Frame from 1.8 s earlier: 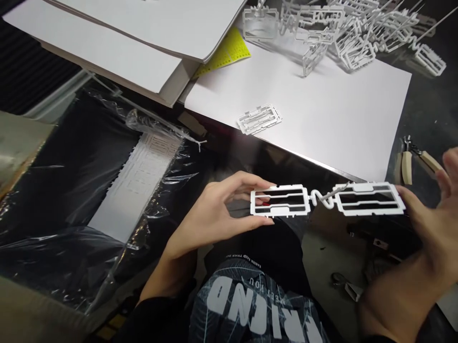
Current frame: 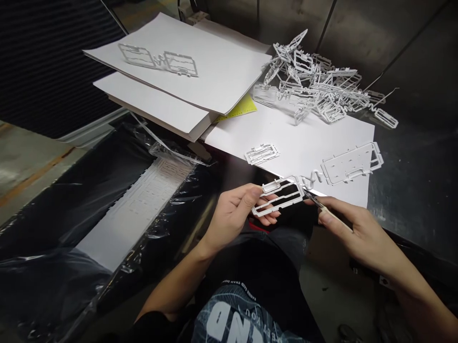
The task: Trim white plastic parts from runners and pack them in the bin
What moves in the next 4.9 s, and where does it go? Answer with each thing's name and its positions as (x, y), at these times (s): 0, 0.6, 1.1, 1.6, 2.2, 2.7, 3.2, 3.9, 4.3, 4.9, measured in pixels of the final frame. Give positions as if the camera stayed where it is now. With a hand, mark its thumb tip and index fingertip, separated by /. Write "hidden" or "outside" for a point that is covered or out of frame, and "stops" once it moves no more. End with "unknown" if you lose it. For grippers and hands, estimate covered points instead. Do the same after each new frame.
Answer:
beige-handled cutters: (326, 210) (324, 207) (344, 193) (349, 189) (332, 146) (353, 142) (346, 190) (336, 194) (334, 195) (332, 193)
white plastic frames on runner: (313, 179) (314, 180) (320, 173) (325, 157) (311, 154) (313, 149) (308, 164) (314, 173) stops
left hand: (265, 184)/(273, 200) (284, 202)/(275, 177) (361, 199)/(365, 212) unknown
right hand: (316, 211)/(307, 205) (318, 203)/(306, 206) (325, 193)/(322, 201) (325, 192)/(330, 188) (315, 146)/(325, 150) (321, 138)/(333, 143) (343, 191)/(334, 186) (330, 196)/(322, 188) (327, 198)/(322, 188) (326, 197)/(321, 187)

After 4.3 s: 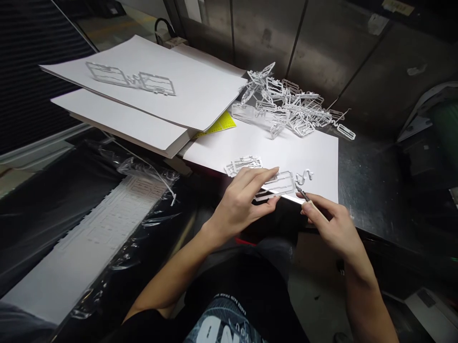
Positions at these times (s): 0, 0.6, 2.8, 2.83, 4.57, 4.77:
beige-handled cutters: (308, 200) (306, 198) (339, 190) stops
white plastic frames on runner: hidden hidden (258, 132) (258, 132) (293, 245) (289, 240)
right hand: (300, 203)/(297, 194) (299, 203)/(296, 194) outside outside (358, 287)/(334, 245) (353, 273)/(337, 239)

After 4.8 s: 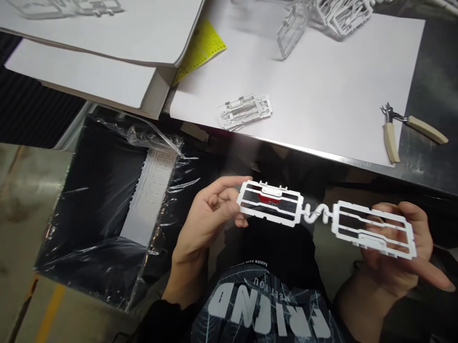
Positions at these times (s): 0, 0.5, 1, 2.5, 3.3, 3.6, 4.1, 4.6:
beige-handled cutters: (402, 129) (402, 129) (402, 129) (356, 179) (346, 165) (341, 150) (321, 78) outside
white plastic frames on runner: (317, 214) (293, 198) (304, 197) (333, 109) (349, 123) (347, 115) (339, 77) (334, 82)
single white plastic frame: hidden hidden hidden hidden hidden (295, 135) (258, 107) hidden
left hand: (242, 203)/(250, 180) (230, 192)/(225, 199) (237, 195)/(233, 206) (282, 154)/(281, 109) (293, 157)/(305, 115) (295, 150)/(301, 112) (267, 121)/(248, 82) (317, 129)/(311, 44)
right hand: (432, 269)/(394, 208) (360, 209)/(353, 206) (352, 204)/(372, 184) (351, 183)/(345, 169) (333, 160)/(328, 173) (329, 146)/(333, 167) (304, 99)/(319, 89) (401, 18)/(424, 26)

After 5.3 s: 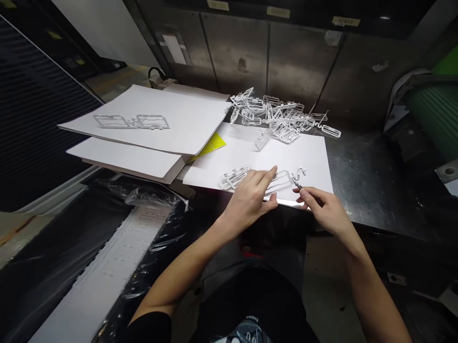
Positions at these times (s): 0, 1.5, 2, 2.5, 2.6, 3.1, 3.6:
beige-handled cutters: (303, 191) hidden (327, 189) (327, 189) (327, 189) hidden hidden
stack of white plastic frames: (235, 178) (243, 174) (215, 194) (173, 223) (114, 237) (14, 326) (63, 322)
left hand: (272, 191)/(278, 168) (251, 172)/(244, 169) unknown

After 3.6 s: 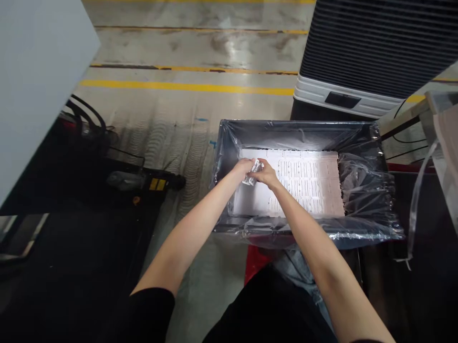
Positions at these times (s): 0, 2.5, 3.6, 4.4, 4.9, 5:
stack of white plastic frames: (253, 171) (265, 168) (259, 176) (259, 175) stops
right hand: (250, 169)/(256, 163) (263, 171)/(270, 163) (260, 178)/(264, 176) (259, 187)/(260, 178) stops

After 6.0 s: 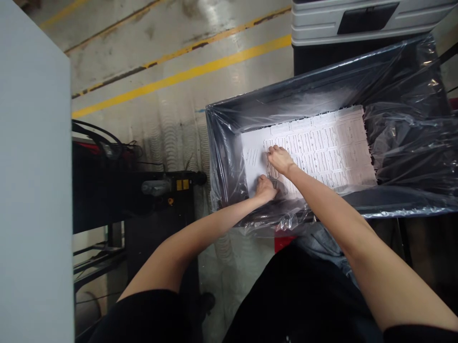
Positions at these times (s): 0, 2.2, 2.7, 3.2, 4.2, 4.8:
stack of white plastic frames: (272, 170) (273, 159) hidden hidden hidden hidden
left hand: (279, 190)/(268, 180) (270, 134)/(263, 130) unknown
right hand: (265, 168)/(267, 158) (328, 181)/(321, 177) outside unknown

